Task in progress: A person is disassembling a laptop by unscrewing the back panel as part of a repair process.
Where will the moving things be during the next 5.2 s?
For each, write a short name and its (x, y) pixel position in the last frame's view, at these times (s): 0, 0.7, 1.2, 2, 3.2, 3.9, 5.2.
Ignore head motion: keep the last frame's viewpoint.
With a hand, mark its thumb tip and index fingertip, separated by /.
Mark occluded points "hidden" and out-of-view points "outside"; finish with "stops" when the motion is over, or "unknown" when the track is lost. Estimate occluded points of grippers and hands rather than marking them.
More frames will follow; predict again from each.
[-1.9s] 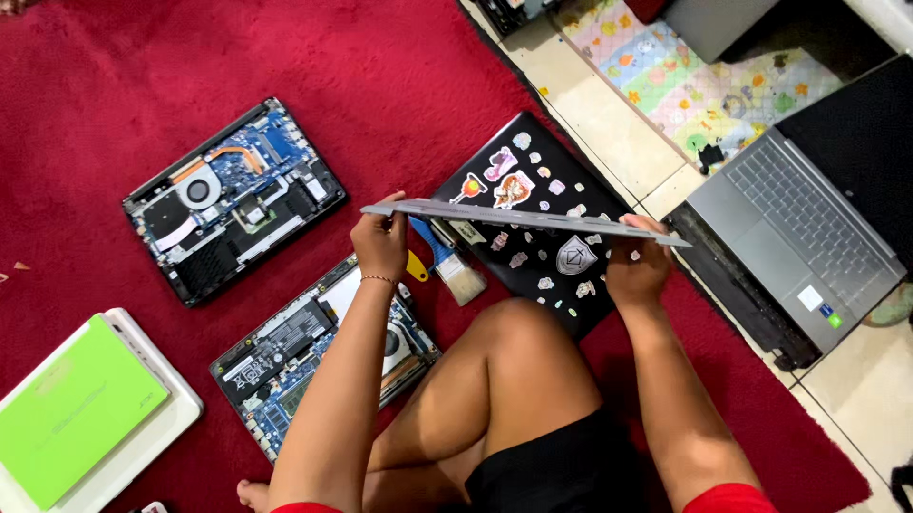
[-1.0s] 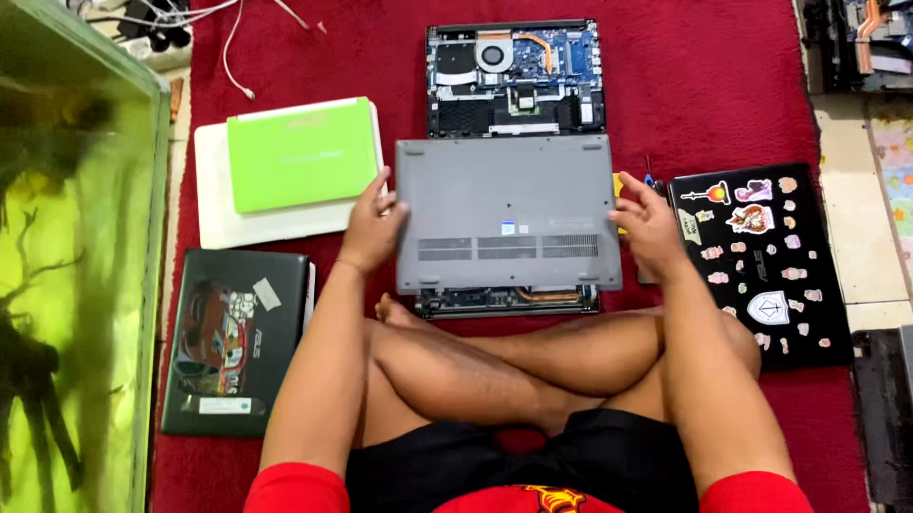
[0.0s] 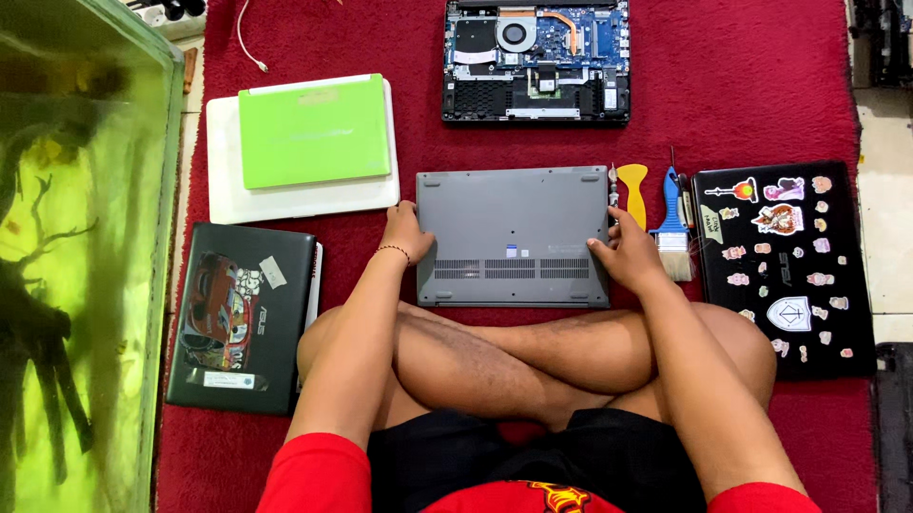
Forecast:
gray laptop back panel: (512, 237) (515, 236) (517, 237) (513, 228) (563, 82) (529, 217) (511, 216)
gray laptop body: hidden hidden hidden (513, 222) (542, 61) (524, 209) (506, 193)
left hand: (428, 237)/(414, 211) (440, 243)/(420, 207) (440, 248)/(420, 212) (456, 222)/(426, 209) (399, 149)/(423, 142) (447, 177)/(437, 166) (390, 147)/(417, 171)
right hand: (592, 243)/(610, 211) (596, 243)/(609, 208) (593, 249)/(613, 221) (592, 232)/(610, 223) (707, 52)/(667, 69) (633, 167)/(633, 183) (544, 151)/(571, 165)

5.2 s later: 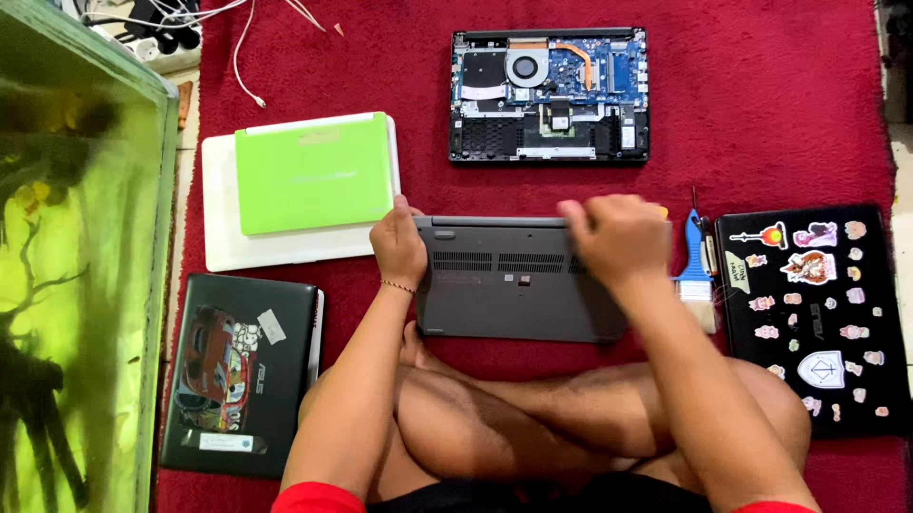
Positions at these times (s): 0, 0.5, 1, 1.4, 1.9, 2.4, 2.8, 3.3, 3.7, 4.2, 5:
gray laptop back panel: (528, 276) (528, 274) (526, 284) (527, 303) (530, 308) (522, 288) (521, 277) (522, 256) (527, 258) (530, 250) (509, 273)
gray laptop body: (528, 276) (528, 274) (526, 279) (528, 285) (529, 294) (522, 282) (522, 274) (522, 256) (527, 258) (530, 250) (504, 274)
left hand: (397, 203)/(425, 225) (435, 207)/(431, 207) (428, 246)/(432, 224) (429, 283)/(433, 252) (432, 282)/(436, 258) (461, 265)/(446, 233) (447, 225)/(425, 218) (423, 231)/(429, 262) (427, 225)/(432, 256) (433, 217)/(429, 248) (474, 304)/(464, 285)
right hand: (563, 209)/(592, 223) (502, 219)/(542, 218) (426, 256)/(446, 235) (437, 288)/(452, 261) (440, 289)/(462, 269) (600, 265)/(622, 250) (657, 230)/(644, 255) (617, 215)/(619, 220) (626, 224)/(633, 215) (636, 211)/(630, 234) (405, 251)/(441, 239)

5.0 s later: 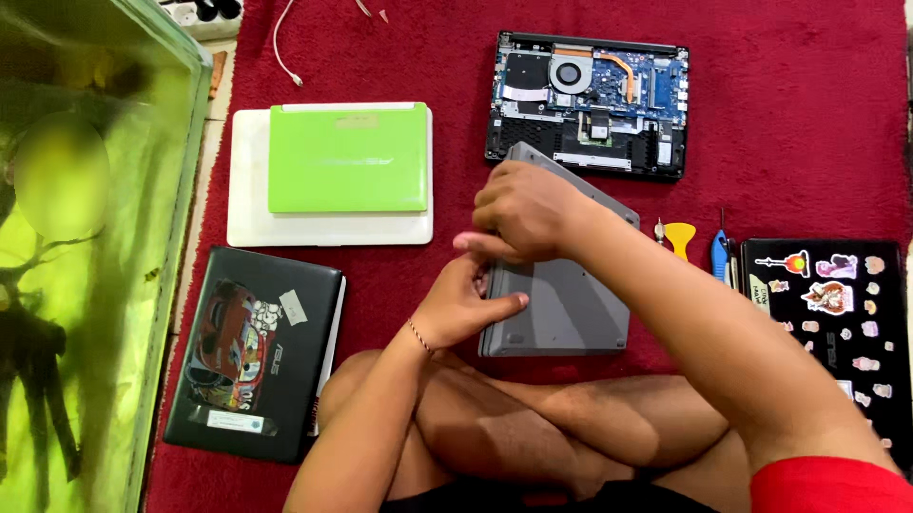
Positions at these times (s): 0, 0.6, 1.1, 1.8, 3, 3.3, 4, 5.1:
gray laptop back panel: (562, 271) (570, 243) (557, 259) (566, 258) (569, 277) (571, 270) (549, 268) (646, 176)
gray laptop body: (556, 271) (562, 229) (557, 242) (569, 242) (571, 266) (575, 260) (545, 258) (650, 179)
left hand: (524, 299)/(512, 279) (516, 252)/(496, 206) (518, 235)/(510, 203) (543, 240)/(536, 203) (562, 276)/(564, 250) (605, 273)/(604, 246) (449, 257)/(446, 231) (451, 207)/(449, 187)
right hand: (460, 239)/(493, 231) (577, 134)/(612, 179) (563, 233)/(576, 206) (599, 238)/(604, 206) (646, 281)/(647, 248) (641, 270)/(639, 245) (499, 259)/(508, 238) (763, 228)/(752, 221)

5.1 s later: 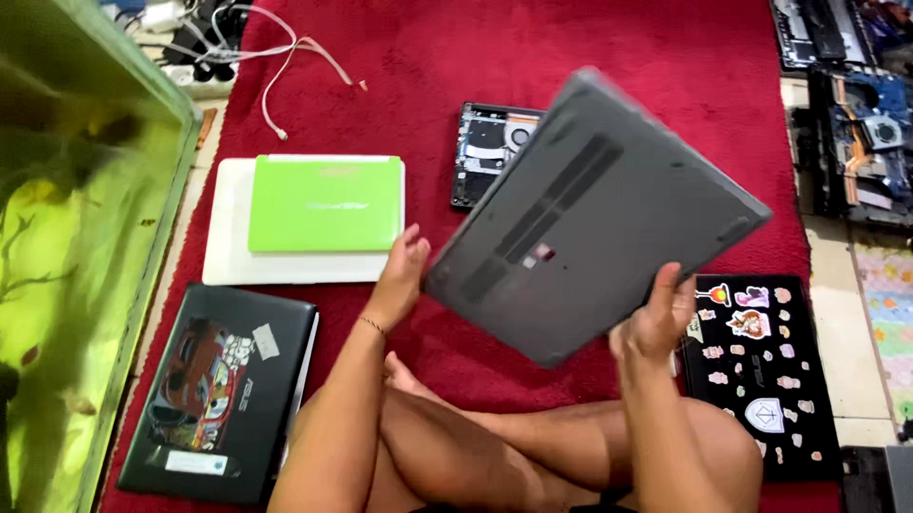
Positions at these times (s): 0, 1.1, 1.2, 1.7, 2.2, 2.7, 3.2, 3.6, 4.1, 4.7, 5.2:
gray laptop back panel: (585, 217) (504, 311) stops
gray laptop body: (585, 217) (509, 311) (511, 314) (519, 315) hidden hidden hidden hidden hidden hidden hidden
black and silver screwdriver: (604, 316) (604, 316) (604, 316) (650, 293) (682, 286) outside outside outside (663, 296) (666, 312) (657, 306)
left hand: (421, 242)/(419, 227) (443, 295)/(414, 301) (454, 298)/(422, 306) (517, 365)/(514, 302) (521, 390)/(546, 341) (688, 371)/(696, 363) (708, 361)/(704, 357) (608, 321)/(613, 307) (505, 307)/(497, 295) (518, 319)/(510, 306) (519, 321)/(512, 308)
right hand: (672, 253)/(664, 249) (576, 310)/(593, 306) (579, 316)/(595, 312) (609, 301)/(624, 293) (616, 298)/(614, 300) (772, 401)/(779, 397) (786, 415)/(795, 405) (762, 359)/(776, 346) (594, 311)/(602, 307) (604, 320)/(616, 319) (603, 321)/(614, 319)

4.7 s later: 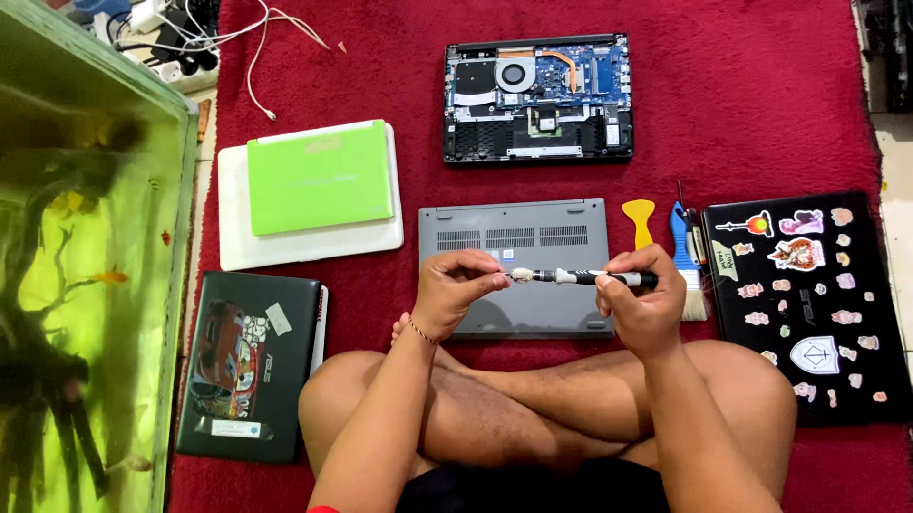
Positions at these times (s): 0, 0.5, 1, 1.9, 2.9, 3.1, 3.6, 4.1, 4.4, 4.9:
gray laptop back panel: (515, 268) (515, 268) (515, 268) (531, 286) stops
black and silver screwdriver: (578, 276) (578, 276) (579, 266) (522, 231) (432, 204) (426, 208) (415, 214) (413, 206) stops
left hand: (507, 281)/(497, 268) (509, 284)/(501, 270) (479, 250)/(475, 237) (449, 253)/(436, 237) (437, 237)/(443, 230) (438, 235)/(442, 229) (437, 232)/(428, 209) (438, 215)/(424, 178) (436, 210)/(419, 166) (444, 213)/(411, 166)
right hand: (601, 274)/(614, 271) (601, 274)/(614, 271) (598, 264)/(609, 260) (547, 231)/(556, 220) (450, 207)/(454, 200) (442, 212)/(446, 207) (426, 214)/(436, 202) (427, 201)/(440, 195) (436, 202)/(442, 192) (430, 206)/(433, 190)

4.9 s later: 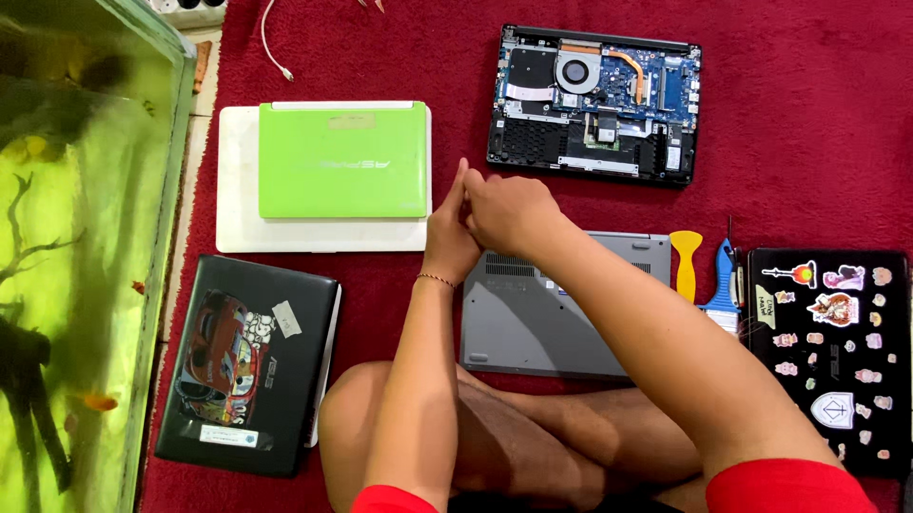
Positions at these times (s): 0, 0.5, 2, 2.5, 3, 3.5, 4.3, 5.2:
black and silver screwdriver: (466, 214) (464, 216) (467, 241) (517, 227) outside (829, 363) (823, 333) (644, 253)
left hand: (486, 220)/(459, 164) (479, 225)/(458, 167) (478, 260)/(475, 236) (485, 259)/(483, 228) (563, 295)/(579, 274) (599, 344)/(622, 323) (615, 337)/(628, 316) (605, 276)/(608, 269)
right hand: (480, 216)/(482, 195) (478, 219)/(490, 204) (469, 225)/(476, 205) (515, 234)/(533, 219) (908, 411)/outside (823, 375)/(824, 369) (817, 338)/(817, 337) (634, 284)/(636, 270)

